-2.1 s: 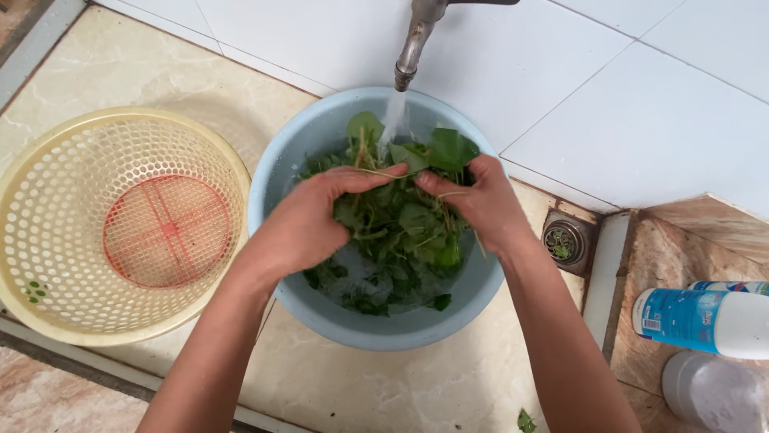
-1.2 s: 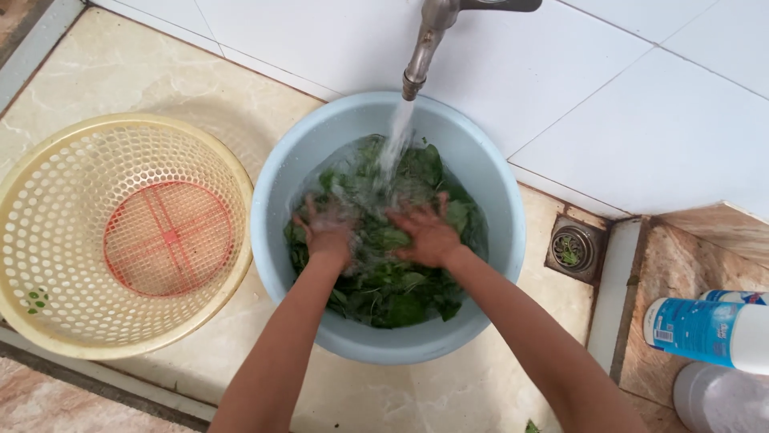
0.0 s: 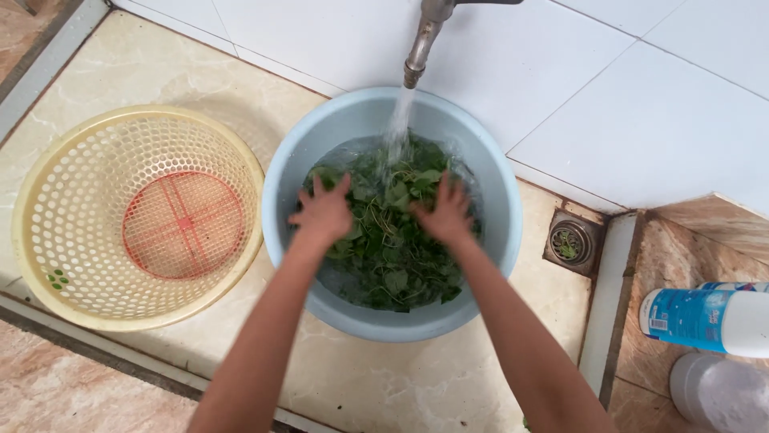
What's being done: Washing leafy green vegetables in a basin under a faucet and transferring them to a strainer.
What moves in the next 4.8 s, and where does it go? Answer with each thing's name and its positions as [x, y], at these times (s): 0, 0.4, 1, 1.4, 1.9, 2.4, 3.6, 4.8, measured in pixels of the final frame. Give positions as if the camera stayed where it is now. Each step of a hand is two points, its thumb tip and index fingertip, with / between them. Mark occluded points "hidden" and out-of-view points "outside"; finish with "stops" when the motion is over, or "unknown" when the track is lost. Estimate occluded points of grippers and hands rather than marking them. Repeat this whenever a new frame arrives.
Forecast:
bunch of leafy greens: [387, 226] [388, 227] [402, 218] [399, 197] [386, 222] [391, 221] [388, 218] [394, 230]
left hand: [344, 210]/[349, 170] [341, 265]/[353, 241] [394, 247]/[399, 171] [357, 183]/[386, 114] [372, 233]/[362, 201] [368, 259]/[363, 225] [370, 223]/[368, 186] [402, 136]/[403, 130]
right hand: [410, 206]/[439, 174] [420, 263]/[417, 219] [410, 188]/[410, 171] [459, 155]/[449, 152] [389, 228]/[395, 186] [406, 236]/[433, 200] [392, 238]/[405, 219] [480, 71]/[474, 46]

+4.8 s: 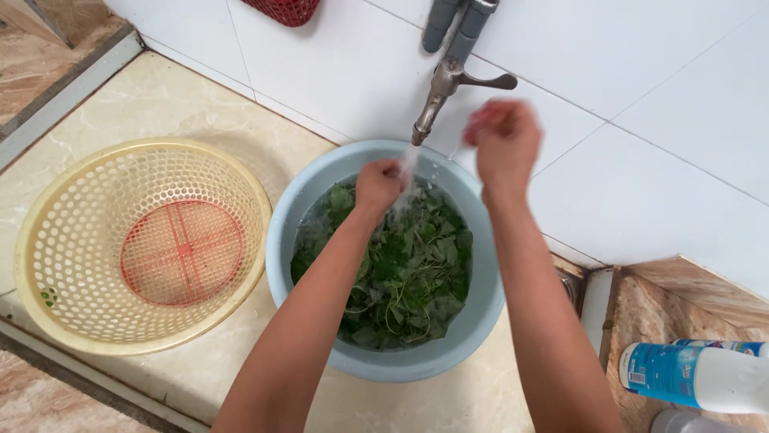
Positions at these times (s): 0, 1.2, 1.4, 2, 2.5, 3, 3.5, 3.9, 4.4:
bunch of leafy greens: [390, 267] [386, 250] [385, 260] [388, 278] [381, 296] [407, 209] [383, 234] [380, 236] [363, 233]
left hand: [404, 179]/[406, 174] [360, 296]/[357, 249] [358, 246]/[355, 239] [364, 300]/[358, 244] [376, 315]/[353, 258] [438, 298]/[367, 147] [401, 264]/[342, 161] [360, 234]/[346, 190] [348, 240]/[324, 193]
right hand: [480, 132]/[475, 111] [392, 280]/[402, 247] [414, 242]/[412, 241] [392, 258]/[414, 234] [390, 273]/[385, 277] [421, 217]/[419, 175] [403, 232]/[375, 211] [428, 205]/[411, 213] [437, 245]/[423, 242]

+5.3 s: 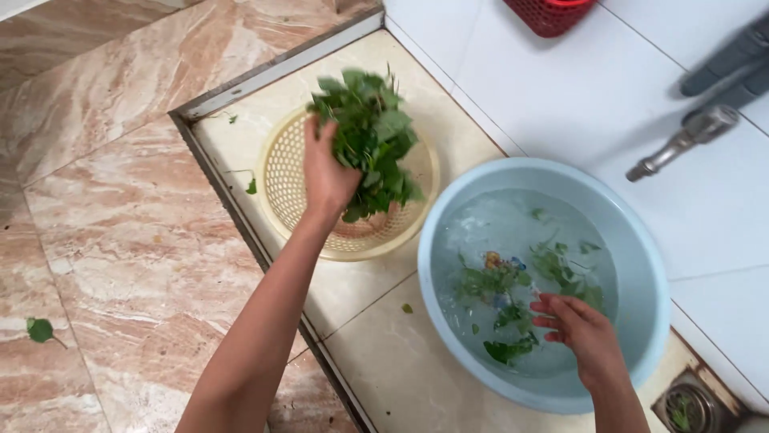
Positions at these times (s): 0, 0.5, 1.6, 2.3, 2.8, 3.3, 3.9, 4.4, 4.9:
bunch of leafy greens: [367, 142] [366, 190] stops
small handful of green leaves: [523, 289] [523, 289] [496, 319] [578, 207] [518, 230] hidden hidden hidden hidden
small clump of leaf scraps: hidden hidden hidden hidden hidden hidden [526, 222] [490, 236] [563, 318]
left hand: [358, 167]/[339, 119] [377, 184]/[375, 182] [505, 294]/[498, 293] [594, 218]/[574, 202] [518, 233]/[528, 225] [410, 193]/[404, 169] [455, 264]/[457, 257] [470, 226]/[485, 232] [508, 285]/[508, 269]
right hand: [557, 300]/[543, 296] [530, 305]/[521, 303] [517, 297]/[511, 294] [599, 232]/[583, 209] [557, 260]/[556, 252] [443, 263]/[442, 268] [529, 219]/[531, 210] [484, 223]/[480, 229] [547, 288]/[550, 306]

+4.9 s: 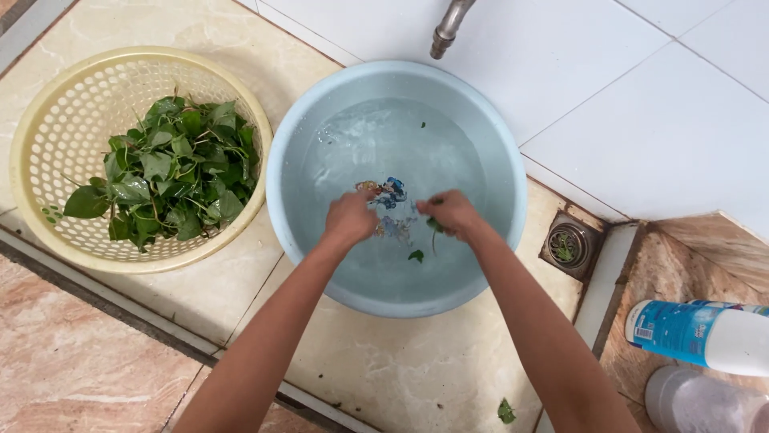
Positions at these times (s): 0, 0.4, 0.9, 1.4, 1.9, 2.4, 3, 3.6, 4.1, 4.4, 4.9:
bunch of leafy greens: [174, 171] [174, 171] [174, 171] [174, 171] [174, 171] [120, 131] [111, 105] [78, 107] [19, 85] [4, 82] [66, 96]
yellow plastic strainer: [142, 160] [142, 160] [142, 160] [142, 160] [185, 167] [72, 114] [57, 84] [10, 84] outside outside outside
light blue plastic basin: [396, 189] [396, 189] [396, 189] [396, 189] [376, 204] [391, 214] [293, 243] [279, 226] [287, 221] [163, 280] outside
small clump of leaf scraps: [435, 223] [396, 238] [393, 175] hidden hidden hidden hidden hidden hidden hidden hidden
left hand: [377, 213]/[375, 196] [391, 246]/[388, 213] [287, 176]/[290, 140] [109, 182]/[54, 152] [188, 246]/[193, 243] [122, 222]/[124, 218] [110, 215]/[101, 214] [77, 218]/[71, 216] [33, 200]/[43, 200] [24, 199]/[24, 200] [57, 221]/[47, 220]
right hand: [413, 201]/[422, 216] [389, 207]/[378, 222] [377, 167]/[377, 180] [155, 143]/[157, 111] [307, 270]/[329, 223] [367, 283]/[363, 265] [353, 252]/[363, 226] [405, 224]/[413, 187] [459, 227]/[461, 194] [377, 261]/[386, 231] [314, 304]/[324, 258]

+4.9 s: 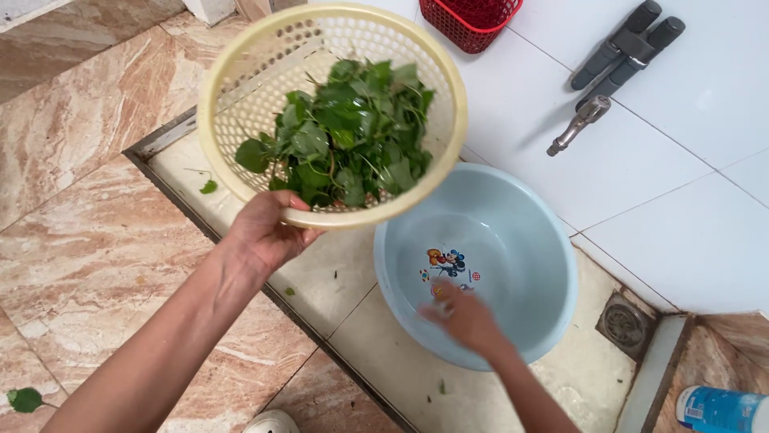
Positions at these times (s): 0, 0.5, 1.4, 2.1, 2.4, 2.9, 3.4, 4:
bunch of leafy greens: [348, 135] [417, 191] [455, 146] [488, 123] [505, 119] [499, 125] stops
yellow plastic strainer: [333, 115] [417, 167] [482, 140] [532, 121] [562, 120] [564, 120] [561, 120] [555, 123]
left hand: [301, 206]/[295, 205] [343, 249]/[335, 245] [390, 237]/[355, 150] [387, 240]/[368, 119] [409, 233]/[398, 101] [404, 238]/[398, 108] [399, 237]/[397, 115] [397, 237]/[398, 118]
right hand: [427, 311]/[436, 278] [557, 161]/[619, 151] [410, 176]/[503, 118] [432, 148]/[523, 119] [467, 140]/[547, 112] [464, 152]/[532, 125] [460, 154]/[504, 131] [455, 160]/[533, 136]

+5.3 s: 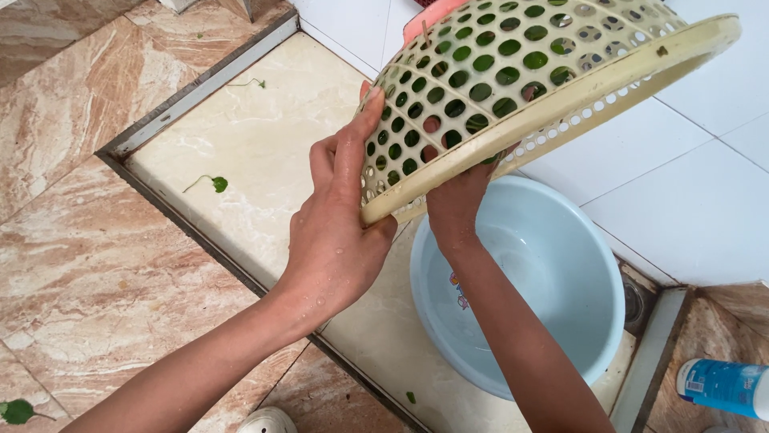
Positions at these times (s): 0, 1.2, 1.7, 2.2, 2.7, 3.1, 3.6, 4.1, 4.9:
bunch of leafy greens: [475, 96] [476, 92] [476, 92] [472, 93] [473, 94] [471, 93] [418, 101] [352, 168] [308, 160]
yellow plastic strainer: [529, 90] [530, 92] [530, 92] [527, 93] [526, 94] [524, 97] [456, 107] [370, 142] [308, 138]
single green leaf: hidden hidden hidden [406, 253] [406, 253] [406, 253] [406, 253] [422, 234] [435, 220]
left hand: [376, 223]/[373, 96] [380, 219]/[378, 94] [377, 223]/[380, 94] [378, 225]/[380, 95] [376, 226]/[381, 97] [374, 229]/[378, 98] [341, 190]/[323, 102] [295, 218]/[278, 186] [270, 211]/[252, 202]
right hand: [429, 152]/[468, 124] [429, 147]/[473, 120] [428, 149]/[476, 120] [431, 150]/[466, 124] [431, 149]/[469, 124] [431, 150]/[470, 125] [366, 122]/[456, 48] [370, 115]/[406, 70] [432, 222]/[442, 227]

